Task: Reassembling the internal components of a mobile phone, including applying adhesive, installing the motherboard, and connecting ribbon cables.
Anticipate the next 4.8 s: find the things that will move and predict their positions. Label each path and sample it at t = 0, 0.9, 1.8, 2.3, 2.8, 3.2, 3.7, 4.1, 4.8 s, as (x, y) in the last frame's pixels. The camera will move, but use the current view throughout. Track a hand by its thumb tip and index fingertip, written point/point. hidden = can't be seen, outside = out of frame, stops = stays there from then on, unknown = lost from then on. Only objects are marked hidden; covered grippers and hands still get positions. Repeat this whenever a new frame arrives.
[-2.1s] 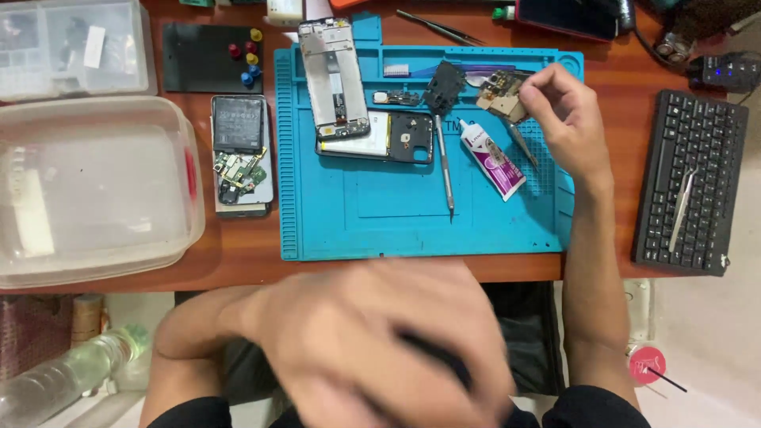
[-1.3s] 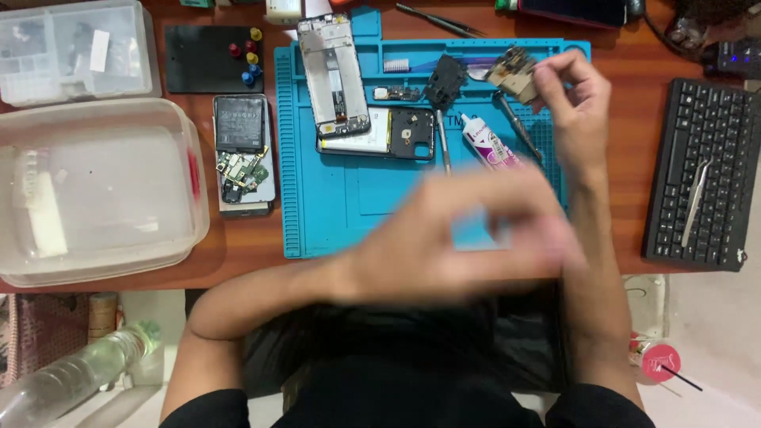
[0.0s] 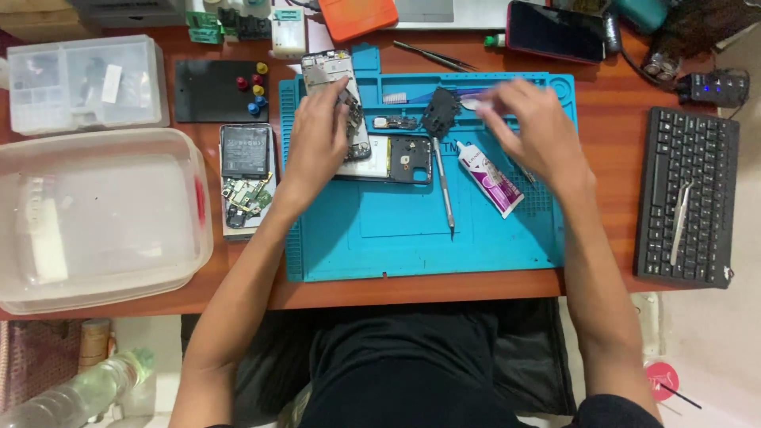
phone motherboard: (351, 109) (318, 101) stops
white and purple glue tube: (490, 180) (385, 135) (313, 88) (321, 98) (312, 96) (324, 99) (342, 96) (320, 93) (309, 75)
silver phone frame: (335, 101) (335, 101) (335, 101) (335, 101) (335, 101) (335, 101) (333, 102) (314, 89) (308, 87)
left hand: (346, 108)/(348, 79) (402, 147)/(404, 116) (334, 80)/(330, 104) (340, 86)/(335, 103) (335, 94)/(320, 101) (350, 98)/(310, 107) (358, 109)/(320, 110) (331, 110)/(292, 115) (327, 94)/(281, 96)
right hand: (480, 112)/(483, 105) (419, 107)/(431, 114) (440, 120)/(443, 121) (435, 125)/(439, 126) (430, 131)/(436, 126) (432, 130)/(439, 125) (456, 111)/(463, 112) (514, 74)/(519, 83) (387, 202)/(387, 139)

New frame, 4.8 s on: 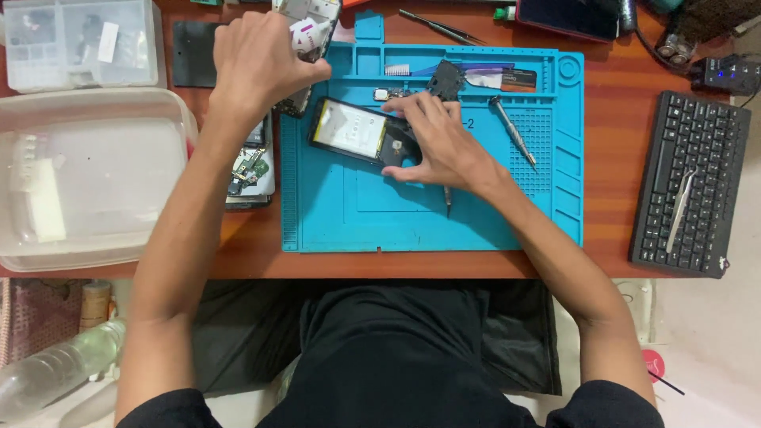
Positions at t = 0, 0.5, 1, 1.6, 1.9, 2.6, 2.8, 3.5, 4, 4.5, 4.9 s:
white and purple glue tube: (308, 36) (344, 48) (359, 110) (320, 112) (367, 73) (373, 84) (384, 99) (398, 109) stops
silver phone frame: (308, 50) (344, 45) (326, 50) stops
black phone housing with white battery: (365, 134) (425, 125) (456, 115) (419, 129) (387, 136) stops
small black glue cap: hidden hidden (385, 133) hidden hidden (422, 84) (444, 69) (449, 77) stops
left hand: (327, 59)/(280, 59) (352, 70)/(316, 63) (370, 127)/(363, 113) (347, 125)/(340, 116) (396, 96)/(396, 85) (411, 94)/(404, 87) (424, 115)/(413, 109) (434, 129)/(419, 118) stops
right hand: (385, 174)/(387, 109) (442, 166)/(451, 111) (469, 157)/(489, 112) (437, 165)/(453, 130) (405, 166)/(410, 123) (423, 87)/(419, 74) (443, 73)/(441, 58) (452, 76)/(449, 65) (448, 82)/(445, 73) stops

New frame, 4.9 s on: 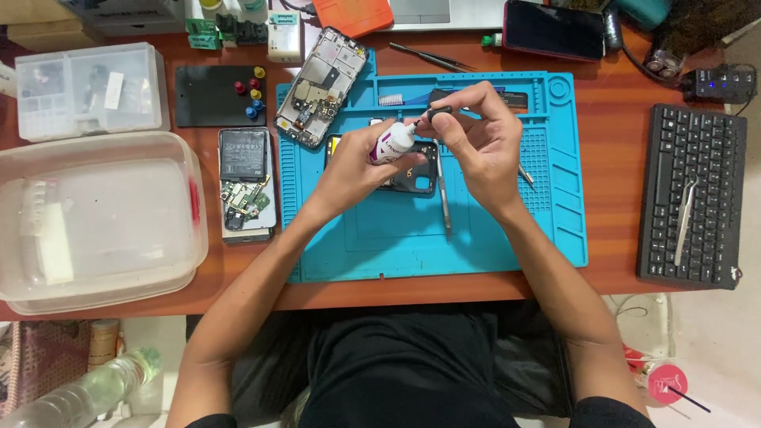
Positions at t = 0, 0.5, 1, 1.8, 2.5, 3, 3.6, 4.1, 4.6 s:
white and purple glue tube: (391, 143) (391, 144) (396, 153) (392, 152) (388, 129) (392, 107) (537, 78) (563, 104) (563, 104)
small black glue cap: (439, 113) (438, 114) hidden hidden hidden hidden hidden (570, 153) (570, 153)
left hand: (428, 158)/(413, 151) (429, 155)/(412, 150) (393, 162)/(388, 143) (370, 152)/(372, 146) unknown
right hand: (440, 116)/(437, 105) (439, 116)/(438, 107) (417, 130)/(429, 159) (406, 141)/(419, 175) (440, 117)/(438, 148) (445, 98)/(441, 127) (591, 91)/(568, 120) (584, 131)/(602, 131) (433, 132)/(441, 128)

